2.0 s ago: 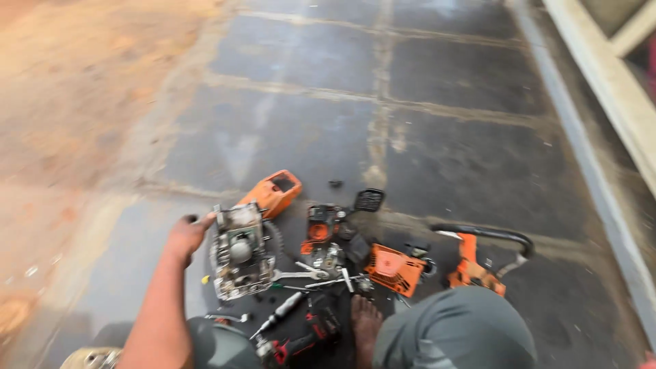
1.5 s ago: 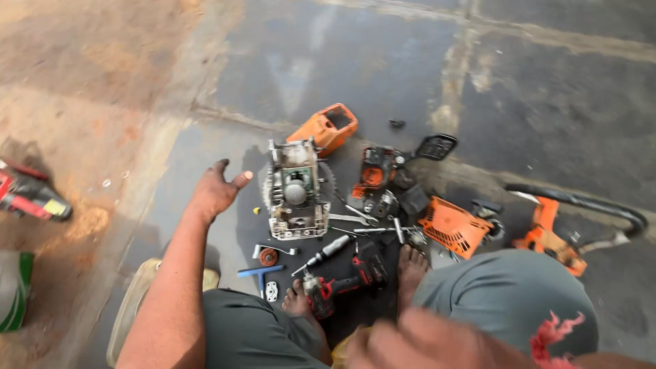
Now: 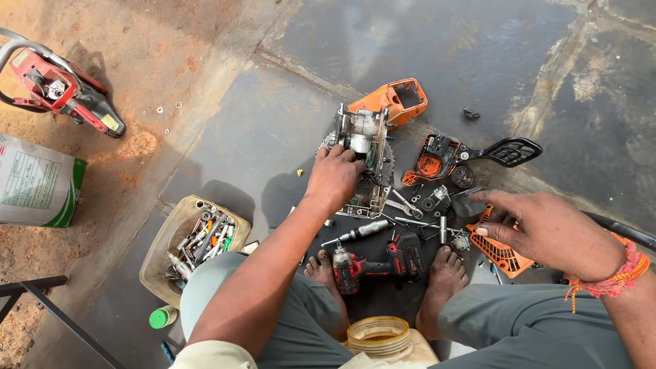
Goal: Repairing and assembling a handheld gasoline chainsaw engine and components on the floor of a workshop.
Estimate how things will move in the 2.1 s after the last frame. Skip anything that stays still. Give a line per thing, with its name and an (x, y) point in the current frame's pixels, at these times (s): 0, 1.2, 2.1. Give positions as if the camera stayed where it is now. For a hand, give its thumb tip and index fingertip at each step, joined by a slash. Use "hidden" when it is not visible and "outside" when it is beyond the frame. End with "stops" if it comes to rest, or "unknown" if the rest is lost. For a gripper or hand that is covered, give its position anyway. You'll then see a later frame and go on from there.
left hand: (357, 177)/(360, 170) (349, 199)/(350, 183) (347, 198)/(343, 188)

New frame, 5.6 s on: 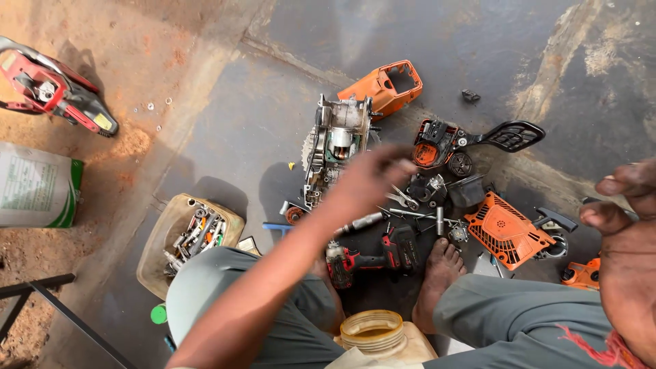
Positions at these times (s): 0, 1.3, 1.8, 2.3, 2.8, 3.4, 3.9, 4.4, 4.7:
chainsaw engine crankcase with piston: (337, 154) (342, 151) (346, 149) stops
left hand: (408, 171)/(407, 152) (320, 148)/(325, 140) (325, 148)/(332, 142) (339, 133)/(338, 116) (341, 149)/(346, 112) (320, 154)/(333, 142) (324, 151)/(334, 144) (319, 138)/(323, 135) (308, 132)/(315, 127)

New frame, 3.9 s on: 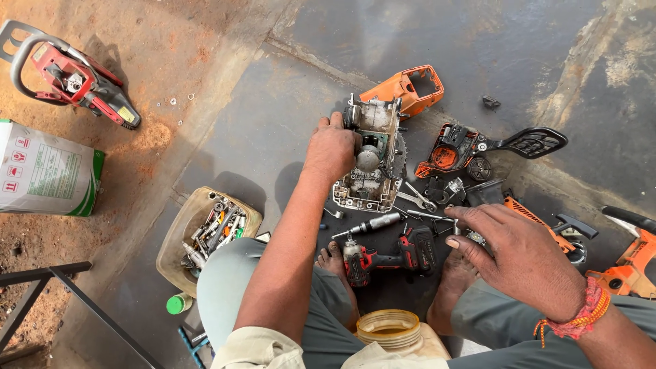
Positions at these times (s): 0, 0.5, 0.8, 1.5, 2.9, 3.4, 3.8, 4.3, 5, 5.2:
chainsaw engine crankcase with piston: (370, 154) (371, 155) (373, 154) (380, 144) (396, 148) (413, 150) (409, 151) (392, 148) (389, 138) (383, 130)
long silver metal rod: hidden hidden hidden hidden hidden hidden (488, 122) (427, 131) (421, 123) (424, 123)
left hand: (348, 153)/(358, 147) (343, 140)/(348, 138) (333, 135)/(340, 130) (356, 133)/(346, 127) (363, 144)/(354, 135) (374, 135)/(366, 130) (351, 124)/(341, 119) (362, 113)/(363, 114) (360, 115)/(364, 106) (388, 114)/(383, 93)
right hand: (449, 248)/(447, 208) (445, 251)/(443, 212) (447, 251)/(444, 212) (460, 239)/(461, 204) unknown

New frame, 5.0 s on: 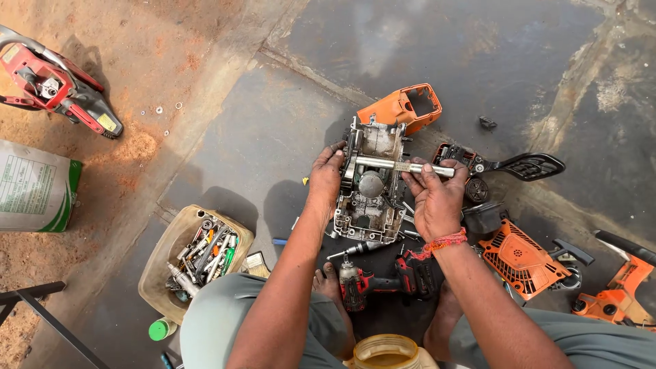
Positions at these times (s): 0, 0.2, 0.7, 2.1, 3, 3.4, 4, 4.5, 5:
left hand: (342, 153)/(347, 142) (370, 157)/(366, 135) (427, 178)/(430, 148) (423, 180)/(427, 172) (425, 184)/(435, 169) (421, 187)/(436, 171) stops
right hand: (428, 166)/(442, 163) (430, 166)/(440, 162) (464, 163)/(440, 145) (454, 305)/(440, 256) (460, 295)/(445, 245) (457, 296)/(441, 243) (455, 297)/(439, 244) stops

